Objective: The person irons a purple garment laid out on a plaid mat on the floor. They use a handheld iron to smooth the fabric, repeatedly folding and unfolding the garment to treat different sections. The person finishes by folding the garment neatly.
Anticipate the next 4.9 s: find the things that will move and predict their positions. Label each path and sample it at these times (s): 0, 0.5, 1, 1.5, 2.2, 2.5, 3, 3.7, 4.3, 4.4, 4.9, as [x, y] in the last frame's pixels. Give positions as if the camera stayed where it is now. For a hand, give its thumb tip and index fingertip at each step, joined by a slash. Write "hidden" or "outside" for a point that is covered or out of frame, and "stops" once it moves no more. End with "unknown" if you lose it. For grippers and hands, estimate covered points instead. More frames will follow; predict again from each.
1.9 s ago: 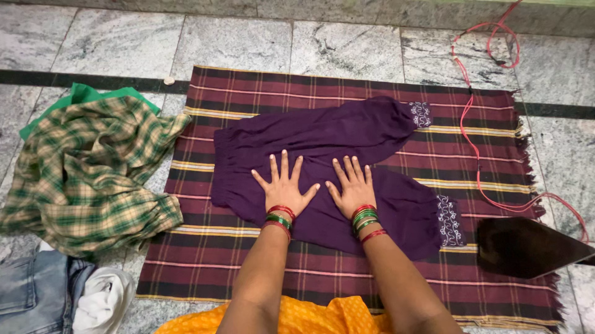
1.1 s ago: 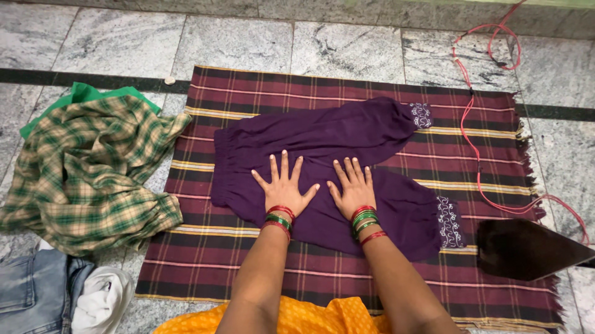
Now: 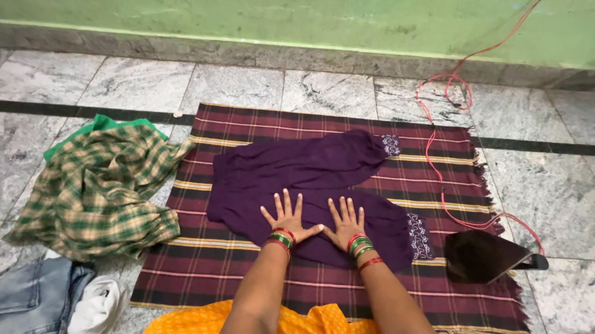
purple pants with embroidered cuffs: [309, 189] [309, 189] [309, 189] [309, 189] [309, 189] [309, 189] [309, 189] [309, 189] [309, 189] [314, 193] [305, 161]
left hand: [323, 229]/[298, 193] [316, 203]/[299, 184] [299, 180]/[285, 157] [295, 184]/[277, 157] [301, 259]/[285, 218] [298, 253]/[283, 214] [299, 246]/[286, 207] [299, 250]/[284, 209] [255, 159]/[240, 147] [260, 156]/[232, 145] [255, 126]/[243, 118]
right hand: [321, 228]/[331, 199] [324, 202]/[334, 192] [318, 180]/[328, 160] [332, 185]/[339, 163] [353, 233]/[353, 211] [356, 235]/[354, 211] [356, 228]/[355, 204] [355, 226]/[353, 202] [368, 176]/[380, 158] [371, 162]/[396, 145] [381, 129]/[393, 125]

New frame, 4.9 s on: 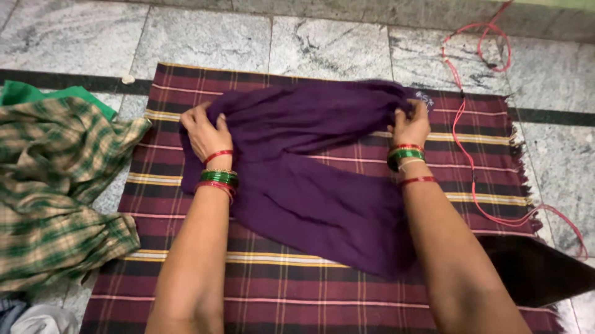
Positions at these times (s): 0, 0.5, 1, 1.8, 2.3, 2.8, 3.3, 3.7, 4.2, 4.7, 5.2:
black iron with red cord: [537, 269] [537, 269] [537, 269] [537, 269] [537, 269] [537, 269] [537, 269] [521, 268] [451, 265] [399, 227] [387, 204]
left hand: [223, 114]/[205, 104] [224, 195]/[192, 177] [215, 190]/[191, 178] [264, 206]/[253, 170] [307, 222]/[264, 175] [305, 221]/[261, 170] [304, 227]/[260, 177] [305, 221]/[275, 178] [292, 212]/[275, 182] stops
right hand: [391, 112]/[406, 105] [399, 218]/[406, 202] [420, 180]/[423, 166] [357, 197]/[376, 172] [357, 195]/[375, 170] [485, 289]/[479, 274] [540, 289]/[551, 266] [539, 275]/[539, 267] [458, 261]/[460, 242] [386, 207]/[407, 197] [380, 175]/[402, 176]

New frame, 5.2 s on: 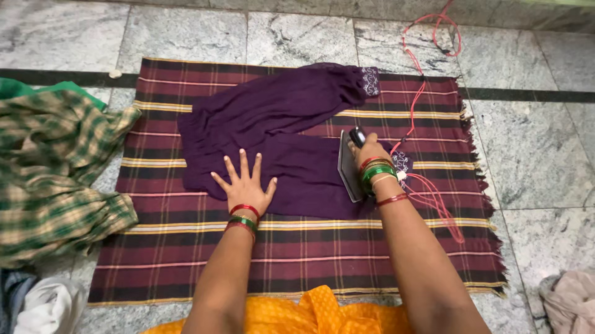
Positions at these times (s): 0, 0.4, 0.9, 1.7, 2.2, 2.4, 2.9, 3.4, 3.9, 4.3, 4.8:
black iron with red cord: [357, 164] [360, 195] [360, 204] [358, 196] [341, 196] [324, 199] [368, 178] [373, 162] [343, 194] [324, 176] [291, 173]
left hand: [274, 180]/[257, 154] [279, 210]/[248, 168] [277, 220]/[255, 183] [282, 208]/[255, 200] [238, 187]/[210, 160] stops
right hand: [351, 143]/[371, 144] [352, 176]/[369, 169] [350, 171]/[369, 169] [345, 170]/[364, 164] [328, 186]/[337, 168] [311, 185]/[328, 170] [360, 154]/[381, 153] [368, 141]/[389, 138] [335, 175]/[355, 167] [313, 158]/[332, 149] [281, 152]/[300, 144]

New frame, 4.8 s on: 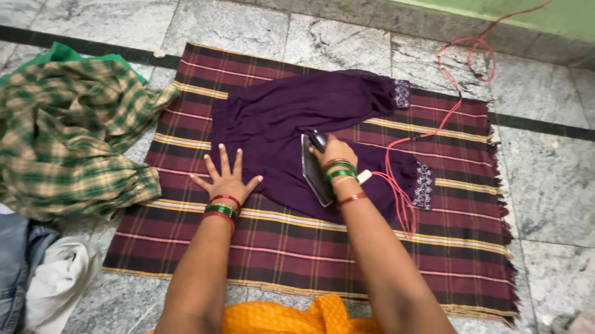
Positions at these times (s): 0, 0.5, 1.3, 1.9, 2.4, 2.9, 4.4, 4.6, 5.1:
black iron with red cord: [321, 169] [379, 181] [347, 190] [348, 190] [336, 192] [304, 182] [272, 162] [259, 159] [324, 172]
left hand: [261, 178]/[239, 148] [262, 179]/[238, 148] [257, 197]/[242, 156] [259, 197]/[245, 155] [230, 169]/[206, 139] [220, 164]/[207, 157] [213, 169]/[202, 161] stops
right hand: [310, 148]/[329, 143] [375, 161]/[394, 157] [333, 178]/[352, 166] [334, 178]/[353, 167] [319, 183]/[335, 161] [289, 180]/[300, 159] [256, 152]/[275, 138] [239, 144]/[261, 135] [309, 154]/[329, 145]

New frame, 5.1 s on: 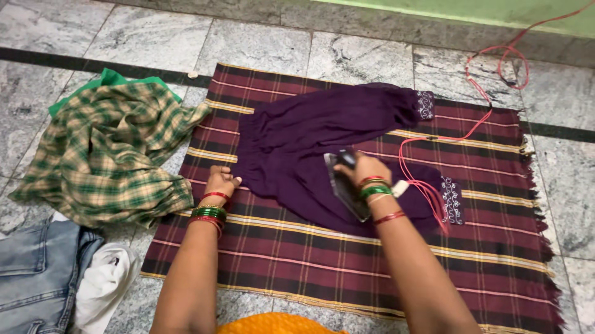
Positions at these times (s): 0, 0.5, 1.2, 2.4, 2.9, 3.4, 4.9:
black iron with red cord: [349, 186] [361, 204] [399, 193] [436, 198] [447, 207] [459, 198] [523, 223]
left hand: [239, 179]/[227, 170] [238, 178]/[226, 170] [244, 175]/[231, 164] [320, 195]/[306, 166] [319, 194]/[307, 166] [319, 193]/[307, 165] [267, 176]/[256, 144]
right hand: [334, 168]/[354, 158] [345, 175]/[365, 177] [391, 157]/[409, 171] [426, 177]/[447, 174] [438, 186]/[461, 187] [450, 177]/[473, 179] [447, 212]/[454, 205]

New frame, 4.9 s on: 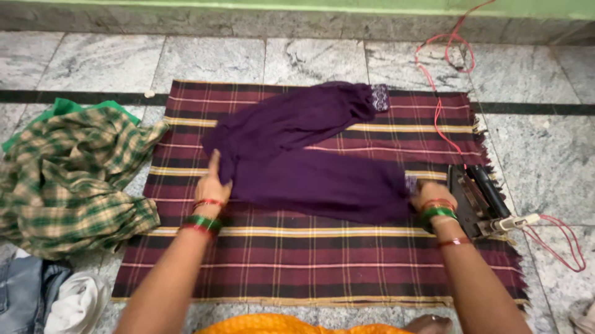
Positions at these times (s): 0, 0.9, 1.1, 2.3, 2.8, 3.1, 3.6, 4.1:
purple pants with embroidered cuffs: [296, 153] [295, 182] [295, 182] [307, 202] [316, 175] [308, 170] [298, 187] [301, 194]
left hand: [230, 186]/[216, 156] [225, 164]/[212, 157] [241, 171]/[237, 160] [234, 222]/[260, 214] [222, 139]/[218, 120] [254, 205]/[248, 176] [212, 225]/[220, 206] [279, 189]/[261, 161]
right hand: [410, 198]/[417, 190] [407, 206]/[404, 188] [389, 178]/[393, 171] [380, 165]/[377, 148] [422, 109]/[442, 85] [370, 196]/[383, 180] [378, 223]/[381, 218] [391, 137]/[410, 142]

